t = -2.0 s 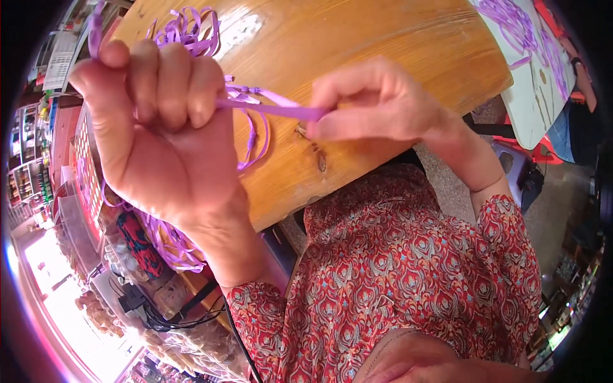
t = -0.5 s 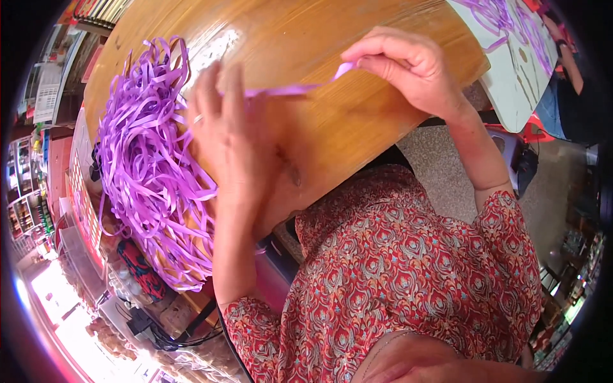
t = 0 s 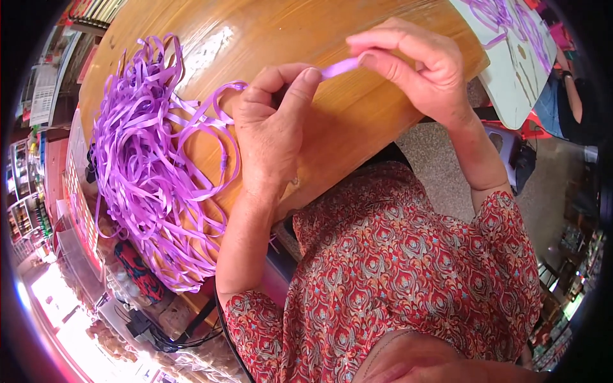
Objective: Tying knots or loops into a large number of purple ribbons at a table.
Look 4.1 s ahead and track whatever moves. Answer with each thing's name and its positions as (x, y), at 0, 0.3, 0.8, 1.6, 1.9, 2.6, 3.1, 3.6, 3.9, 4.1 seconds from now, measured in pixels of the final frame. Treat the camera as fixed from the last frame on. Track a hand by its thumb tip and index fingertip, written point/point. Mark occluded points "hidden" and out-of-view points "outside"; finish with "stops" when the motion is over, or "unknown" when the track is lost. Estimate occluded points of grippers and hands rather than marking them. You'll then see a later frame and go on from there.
purple ribbon with plastic clasp: (235, 86) (235, 86) (237, 87) (240, 98) (238, 97) (231, 96) (224, 95) (228, 93) (228, 96) (222, 100)
left hand: (313, 76)/(315, 74) (309, 76)/(312, 76) (324, 90)/(321, 82) (326, 82)/(318, 65) (322, 81)/(315, 70) (304, 81)/(306, 71) (302, 76)/(301, 70) (311, 80)/(307, 70) (307, 79)/(306, 69) (298, 77)/(296, 65)
right hand: (366, 64)/(352, 44) (355, 78)/(339, 53) (361, 83)/(351, 75) (341, 79)/(324, 60) (335, 77)/(323, 60) (338, 68)/(322, 52) (324, 59)/(314, 50) (332, 66)/(331, 60) (326, 62)/(315, 61) (339, 51)/(336, 49)

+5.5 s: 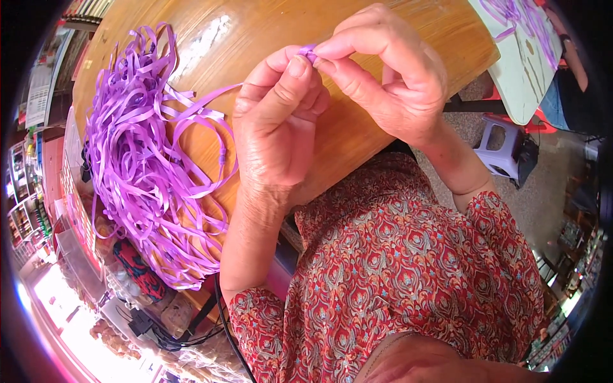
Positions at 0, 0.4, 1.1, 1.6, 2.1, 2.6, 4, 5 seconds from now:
purple ribbon with plastic clasp: (224, 90) (224, 88) (230, 90) (228, 90) (236, 86) (249, 76) (248, 75) (255, 92)
left hand: (296, 65)/(307, 52) (309, 71)/(310, 60) (326, 72)/(327, 51) (327, 70)/(324, 54) (333, 77)/(328, 64) (340, 80)/(339, 73) (336, 77)/(334, 72) (365, 88)/(362, 77)
right hand: (342, 51)/(340, 40) (339, 66)/(347, 54) (354, 60)/(340, 51) (358, 54)/(343, 47) (359, 89)/(346, 31) (365, 86)/(356, 62) (358, 84)/(354, 62) (410, 58)/(407, 50)

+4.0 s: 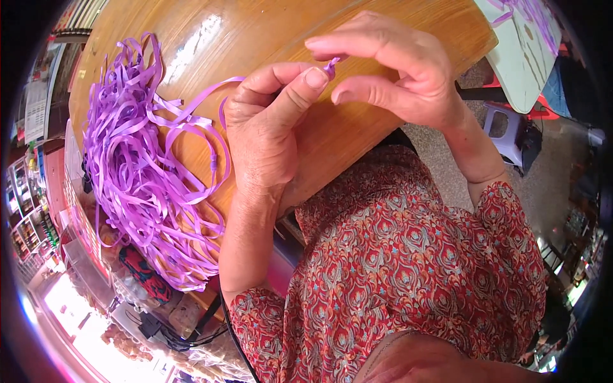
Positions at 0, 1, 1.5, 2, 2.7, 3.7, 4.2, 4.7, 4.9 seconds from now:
purple ribbon with plastic clasp: (226, 82) (239, 97) (316, 69) (296, 82) (294, 90) (260, 115) (280, 34) (267, 43) (269, 49)
left hand: (318, 76)/(316, 71) (350, 85)/(347, 73) (297, 75)/(293, 79) (288, 103)/(287, 87) (290, 104)/(293, 85) (228, 137)/(221, 126) (141, 176)/(140, 169) (130, 196)/(128, 191) (133, 198)/(129, 191)
right hand: (342, 82)/(335, 59) (399, 49)/(395, 41) (393, 59)/(397, 53) (439, 14)/(438, 10) unknown

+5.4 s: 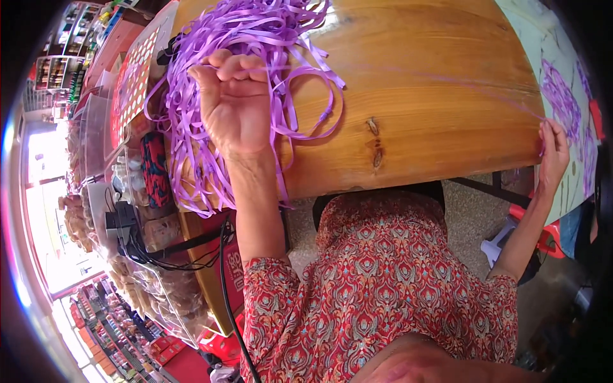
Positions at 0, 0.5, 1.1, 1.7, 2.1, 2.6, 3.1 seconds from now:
purple ribbon with plastic clasp: (412, 77) (400, 92) (416, 113) (488, 108) (483, 109) (479, 109) (447, 109)
left hand: (190, 71)/(206, 58) (262, 68)/(260, 52) (353, 109)/(366, 99) (387, 128)/(394, 124) (395, 135)/(392, 130) (385, 128)/(388, 141) (376, 116)/(383, 108)
right hand: (548, 125)/(548, 117) (553, 128)/(554, 116) (446, 130)/(454, 85) (395, 148)/(392, 108) (398, 151)/(398, 118) (399, 144)/(401, 116) (498, 106)/(501, 92)

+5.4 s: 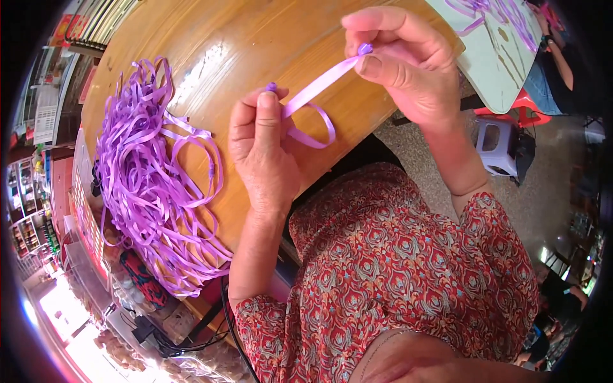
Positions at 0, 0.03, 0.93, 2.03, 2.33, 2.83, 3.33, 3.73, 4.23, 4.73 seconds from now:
purple ribbon with plastic clasp: (311, 92) (313, 92) (295, 109) (297, 115) (292, 111) (285, 112) (280, 115) (277, 117) stops
left hand: (260, 96)/(273, 92) (264, 96)/(276, 92) (289, 123)/(282, 109) (296, 126)/(289, 113) (299, 129)/(292, 117) (307, 139)/(299, 128) (300, 141)/(291, 134) (298, 143)/(290, 139) (287, 133)/(285, 126) (293, 135)/(287, 126)
right hand: (359, 60)/(352, 36) (359, 62)/(351, 36) (317, 111)/(305, 93) (315, 123)/(307, 106) (318, 129)/(310, 113) (322, 131)/(313, 116) (316, 136)/(303, 124) (309, 143)/(298, 129) (304, 140)/(282, 109) (321, 128)/(287, 109)

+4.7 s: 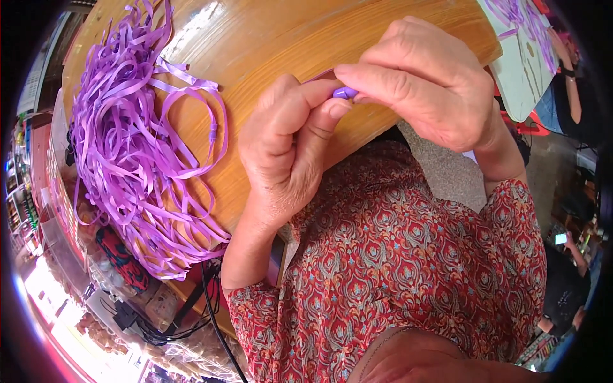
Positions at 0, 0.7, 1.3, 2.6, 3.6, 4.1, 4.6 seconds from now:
purple ribbon with plastic clasp: (326, 74) (334, 70) (341, 70) (332, 81) (346, 98) (361, 102) (378, 66)
left hand: (342, 99)/(337, 88) (366, 139)/(365, 125) (351, 104)/(341, 99) (375, 132)/(362, 126) (381, 152)/(369, 141) (356, 111)/(351, 103) (317, 69)/(310, 43)
right hand: (378, 99)/(354, 66) (391, 142)/(393, 134) (385, 119)/(371, 84) (385, 140)/(389, 119) (386, 130)/(394, 176) (390, 101)/(382, 141) (407, 69)/(395, 96)

